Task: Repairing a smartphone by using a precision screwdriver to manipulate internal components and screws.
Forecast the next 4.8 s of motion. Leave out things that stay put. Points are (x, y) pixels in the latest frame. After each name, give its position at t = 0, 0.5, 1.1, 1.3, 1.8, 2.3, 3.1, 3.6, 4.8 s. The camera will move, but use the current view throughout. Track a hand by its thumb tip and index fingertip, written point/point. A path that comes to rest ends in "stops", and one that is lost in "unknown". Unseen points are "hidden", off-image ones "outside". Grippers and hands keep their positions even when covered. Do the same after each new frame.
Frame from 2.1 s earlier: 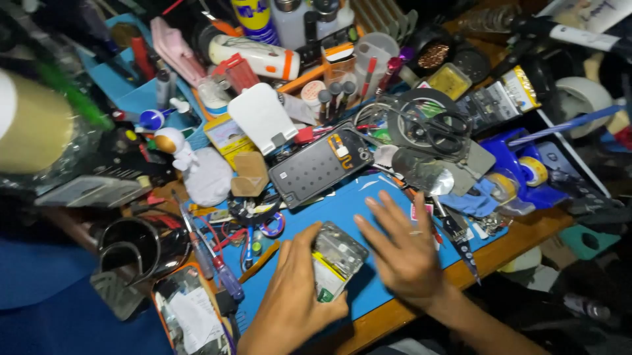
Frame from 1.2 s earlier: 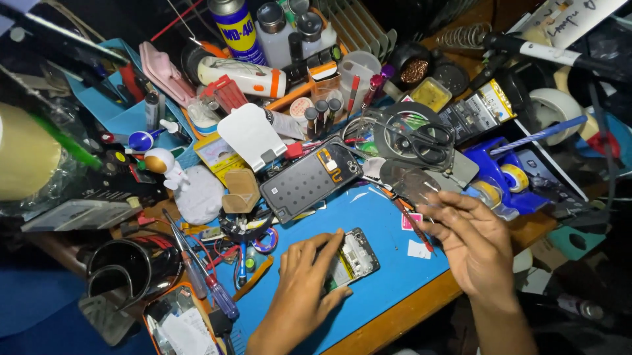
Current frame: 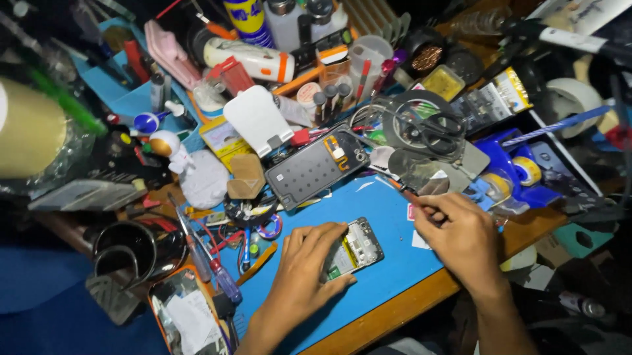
opened smartphone with exposed battery: (346, 253) (341, 254) (338, 258) stops
red precision screwdriver: (419, 202) (396, 229) (358, 225) (358, 225) (354, 227) (358, 224) (348, 232) hidden hidden
right hand: (414, 209)/(415, 203) (396, 237)/(423, 206) (363, 233)/(376, 210) (360, 234)/(374, 210) (358, 235)/(367, 213) (362, 231)/(375, 209) (354, 238)/(357, 220) (340, 244)/(337, 235) (347, 246)/(342, 233)

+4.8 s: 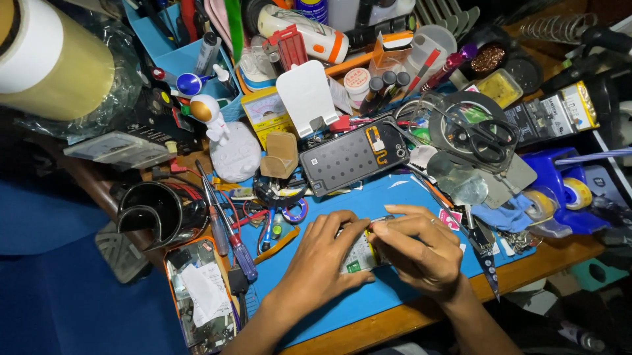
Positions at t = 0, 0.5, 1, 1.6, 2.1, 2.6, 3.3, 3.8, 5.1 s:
red precision screwdriver: hidden (377, 227) (381, 224) (385, 227) (384, 229) (384, 228) (394, 225) (391, 230) (417, 223)
left hand: (372, 280)/(369, 222) (374, 281)/(369, 222) (374, 281)/(369, 221) (375, 282)/(370, 222) (374, 283)/(369, 221) (374, 283)/(370, 223) (382, 286)/(367, 221) (368, 240)/(364, 237) (347, 186)/(346, 178)
right hand: (381, 243)/(381, 228) (380, 239)/(395, 224) (384, 232)/(402, 225) (391, 237)/(402, 223) (384, 240)/(399, 226) (381, 236)/(399, 226) (395, 230)/(424, 219) (397, 232)/(428, 215) (417, 227)/(450, 210)

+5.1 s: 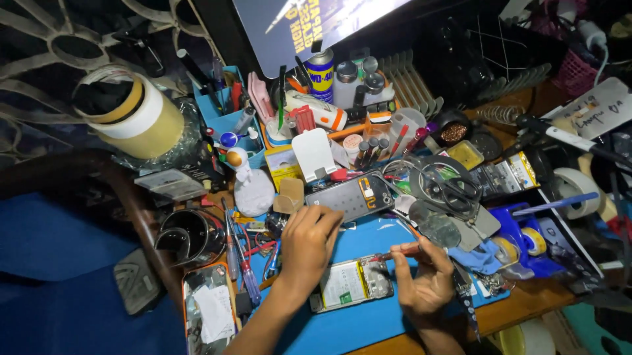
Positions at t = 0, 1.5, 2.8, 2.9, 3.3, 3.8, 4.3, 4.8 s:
red precision screwdriver: (397, 253) (387, 249) (378, 257) (379, 256) (380, 252) (381, 250) (385, 249) (390, 251)
left hand: (342, 221)/(341, 214) (377, 310)/(367, 250) (378, 310)/(370, 256) (379, 308)/(368, 252) stops
right hand: (398, 257)/(422, 242) (397, 250)/(412, 241) (372, 257)/(383, 250) (373, 256)/(385, 249) (377, 259)/(390, 251) (378, 258)/(392, 247) (383, 257)/(394, 241) (390, 255)/(401, 245)

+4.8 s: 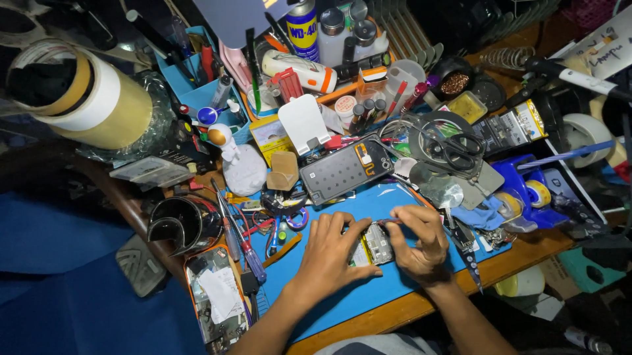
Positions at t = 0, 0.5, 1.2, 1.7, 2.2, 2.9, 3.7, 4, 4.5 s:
red precision screwdriver: (391, 221) (387, 221) (391, 223) (387, 222) (388, 222) (411, 217) (418, 211) (414, 214) (405, 217)
left hand: (383, 275)/(369, 220) (383, 273)/(370, 220) (384, 272)/(369, 220) (384, 272)/(370, 220) (384, 274)/(369, 220) (379, 230)/(374, 226) (359, 206)/(359, 202) (382, 239)/(373, 222) (377, 230)/(373, 221)
right hand: (392, 225)/(403, 215) (385, 225)/(399, 219) (390, 228)/(400, 215) (393, 228)/(400, 218) (387, 230)/(402, 218) (410, 221)/(443, 202) (417, 210)/(455, 194) (408, 215)/(440, 202) (401, 216)/(421, 204)

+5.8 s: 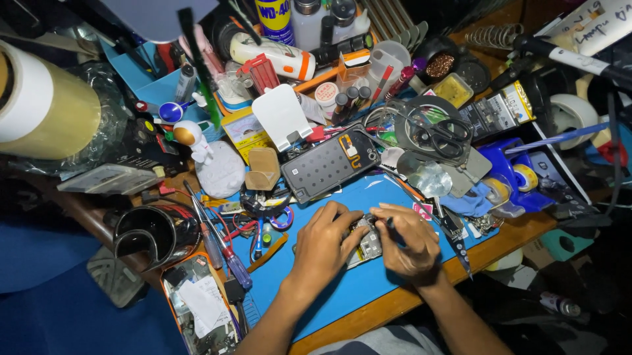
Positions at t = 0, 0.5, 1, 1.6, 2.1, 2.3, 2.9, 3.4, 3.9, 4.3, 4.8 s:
opened smartphone with exposed battery: (357, 249) (359, 249) (358, 249) (359, 250) (359, 250) (359, 250) (358, 251) (358, 251) (360, 251) (357, 251) (343, 252)
red precision screwdriver: (385, 222) (383, 222) (384, 218) (390, 218) (391, 218) (385, 220) (389, 219) (389, 217) (397, 217) (405, 214) (399, 212)
left hand: (366, 227)/(360, 216) (365, 227)/(361, 216) (366, 228)/(361, 217) (367, 228)/(361, 217) (366, 227)/(361, 216) (365, 227)/(360, 217) (366, 228)/(361, 217) (366, 227)/(361, 218) (368, 228)/(364, 218) (365, 220)/(363, 220) (320, 191)/(317, 179)
right hand: (375, 219)/(389, 215) (378, 219)/(385, 216) (384, 218)/(390, 214) (380, 216)/(399, 210) (380, 217)/(401, 206) (378, 220)/(392, 208) (380, 219)/(397, 210) (381, 218)/(400, 207) (389, 218)/(417, 207) (403, 214)/(443, 199) (395, 214)/(429, 197)

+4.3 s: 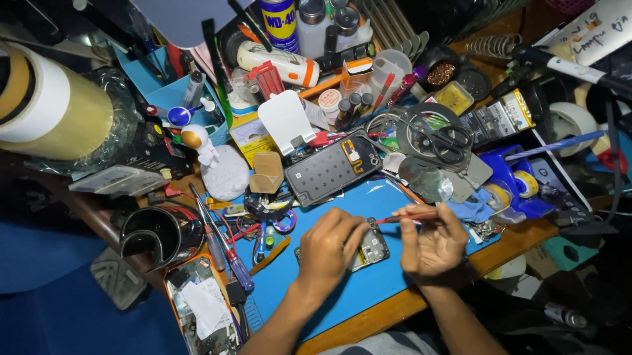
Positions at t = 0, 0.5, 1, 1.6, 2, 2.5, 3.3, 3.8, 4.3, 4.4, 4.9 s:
opened smartphone with exposed battery: (359, 253) (346, 253) (352, 253) (350, 252) (350, 251) (349, 251) (349, 252) (351, 253) (352, 253) stops
red precision screwdriver: (407, 217) (401, 216) (396, 222) (391, 225) (382, 230) (375, 235) (366, 245) stops
left hand: (367, 223)/(365, 223) (324, 194)/(320, 182) (356, 215)/(362, 209) (352, 217)/(352, 215) (353, 219)/(352, 217) (353, 221)/(353, 217) (355, 222)/(353, 217) (355, 221)/(352, 218) (356, 223)/(356, 218) (356, 222)/(356, 218) (348, 230)/(356, 225)
right hand: (405, 217)/(444, 202) (397, 217)/(430, 200) (388, 224)/(414, 208) (384, 225)/(407, 208) (377, 232)/(394, 217) (367, 238)/(383, 229) (363, 257)/(366, 250) (362, 254)/(370, 242) (378, 252)/(376, 236) (369, 252)/(374, 242) (369, 248)/(377, 239)

